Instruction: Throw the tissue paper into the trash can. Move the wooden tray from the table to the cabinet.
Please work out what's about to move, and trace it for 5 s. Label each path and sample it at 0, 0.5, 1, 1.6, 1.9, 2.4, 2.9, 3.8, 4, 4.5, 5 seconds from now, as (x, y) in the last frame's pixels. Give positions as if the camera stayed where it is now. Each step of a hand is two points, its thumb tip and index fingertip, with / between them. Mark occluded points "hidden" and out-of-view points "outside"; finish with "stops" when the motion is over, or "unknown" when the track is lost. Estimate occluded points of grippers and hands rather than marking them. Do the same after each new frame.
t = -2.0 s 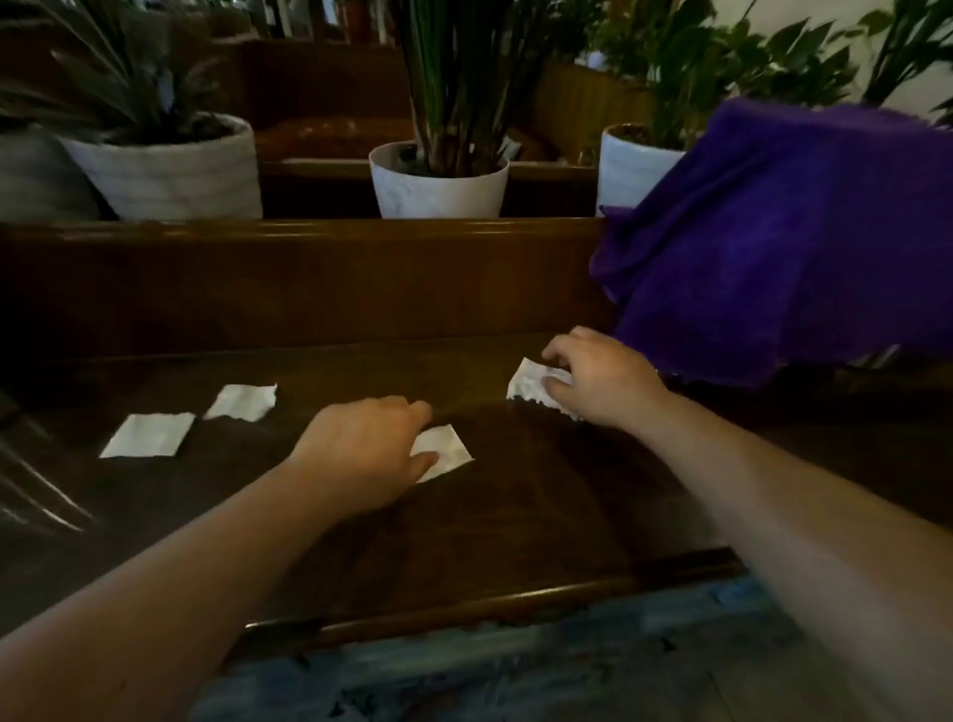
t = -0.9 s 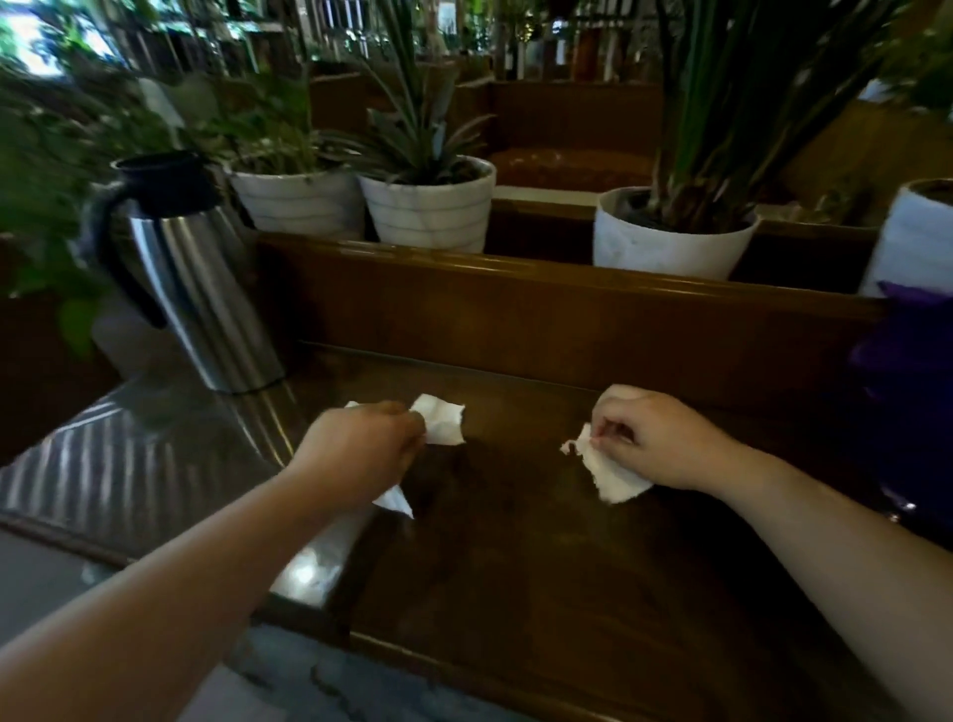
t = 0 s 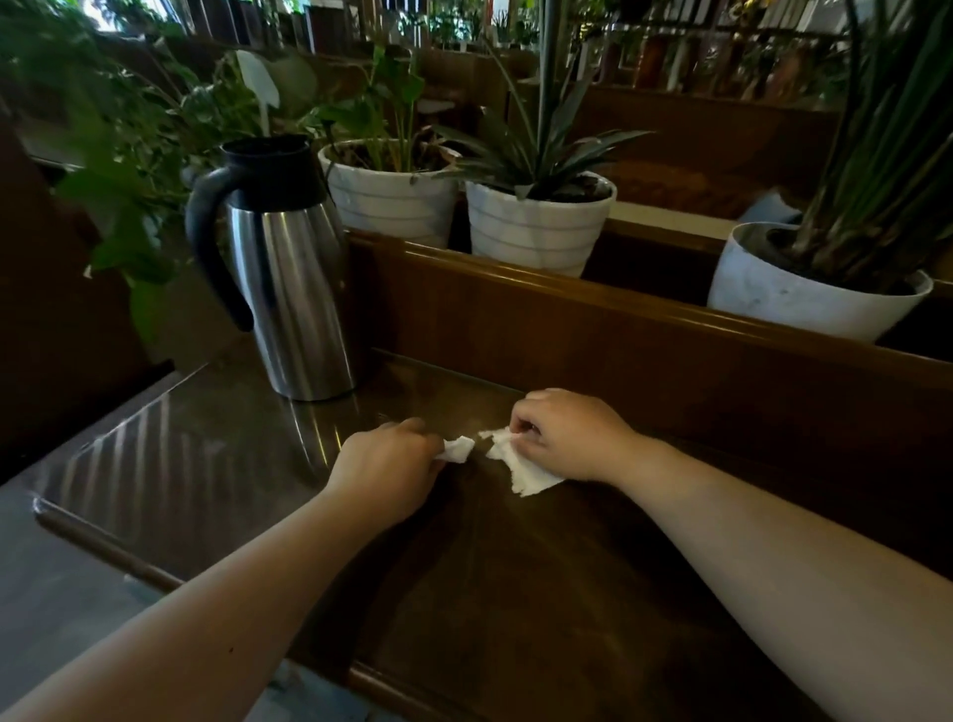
white tissue piece: (456, 450) (481, 445) (828, 638) outside outside outside outside outside outside hidden hidden
torn white tissue piece: (529, 467) (544, 469) outside hidden outside outside outside hidden hidden hidden hidden
left hand: (449, 451)/(446, 440) (467, 455)/(467, 445) (795, 638)/(793, 621) outside outside outside outside unknown
right hand: (507, 439)/(509, 431) (532, 456)/(535, 457) (869, 698)/(886, 716) unknown

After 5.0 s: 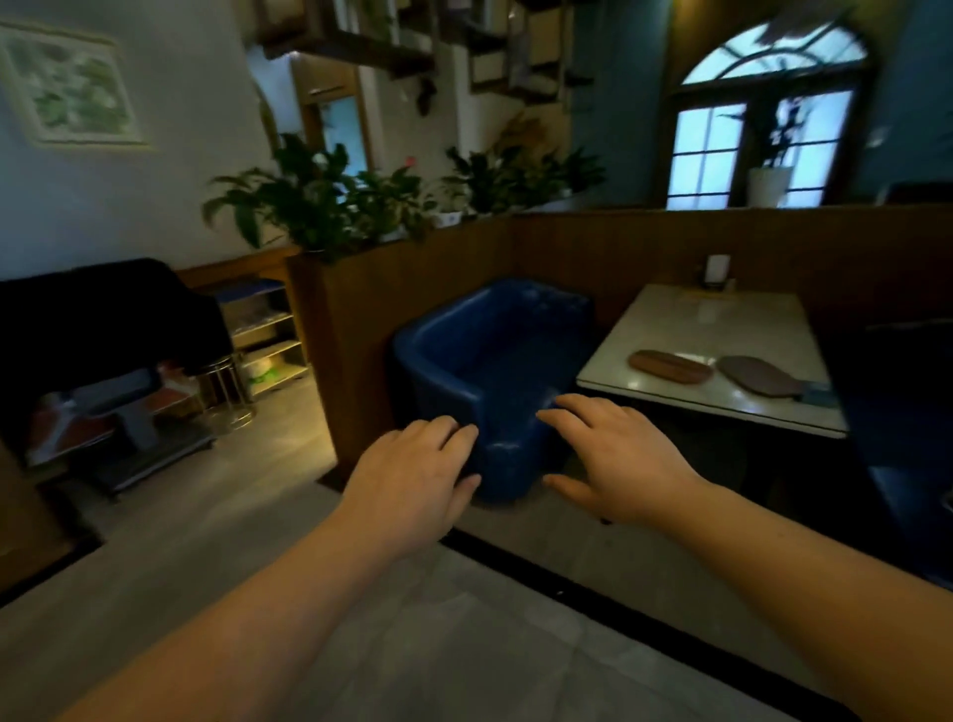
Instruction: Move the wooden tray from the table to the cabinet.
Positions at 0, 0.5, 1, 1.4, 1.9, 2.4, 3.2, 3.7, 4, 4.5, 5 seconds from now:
wooden tray with dark stripe: (669, 366) (669, 366) (669, 366) (669, 366) (669, 366) (668, 364) (691, 365) (752, 375) stops
left hand: (485, 475)/(480, 419) (626, 388)/(623, 357) (634, 322)/(634, 307) (659, 311)/(657, 300) (651, 320)/(645, 318) (638, 344)/(631, 345) (661, 340)/(658, 341) (723, 349)/(720, 353) (733, 353)/(731, 354) (732, 355)/(729, 358) (743, 356)/(736, 360)
right hand: (541, 476)/(539, 403) (673, 419)/(678, 374) (688, 342)/(706, 318) (722, 333)/(738, 326) (717, 342)/(727, 342) (702, 363)/(711, 372) (731, 366)/(737, 371) (787, 381)/(796, 384) (794, 384)/(803, 383) (792, 388)/(800, 390) (789, 387)/(796, 392)

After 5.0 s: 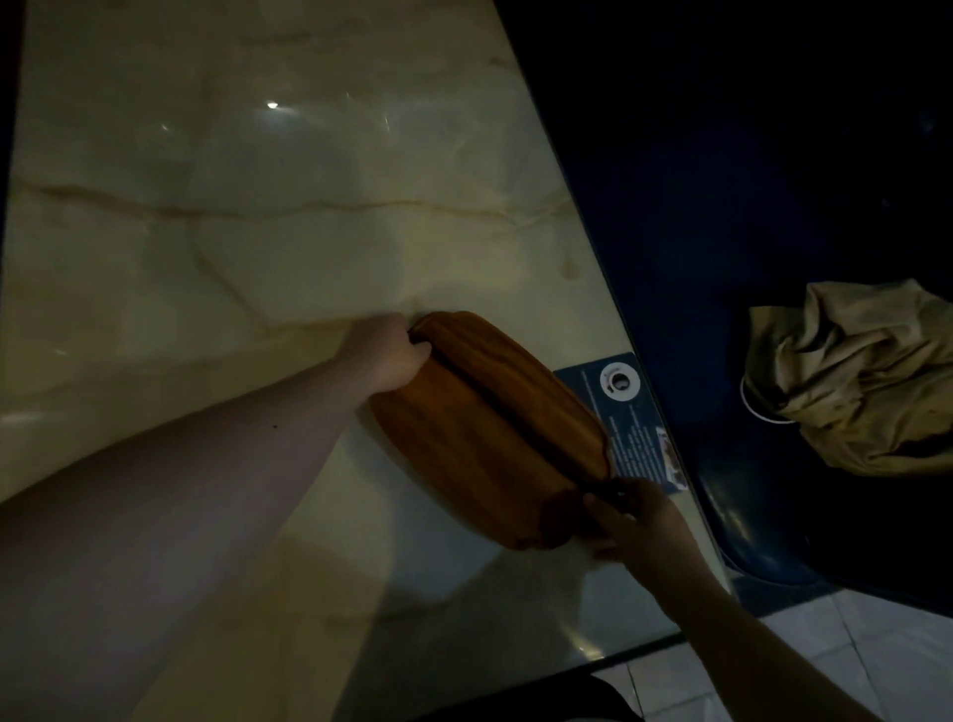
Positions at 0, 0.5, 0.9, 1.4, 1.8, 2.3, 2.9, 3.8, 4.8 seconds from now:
wooden tray with dark stripe: (488, 427) (485, 430) (473, 403) (79, 567) hidden hidden hidden hidden hidden
left hand: (428, 341)/(414, 341) (404, 318)/(403, 335) (325, 365)/(349, 370) outside unknown
right hand: (587, 503)/(597, 486) (585, 482)/(599, 461) (603, 372)/(603, 347) (272, 398)/(224, 376) unknown

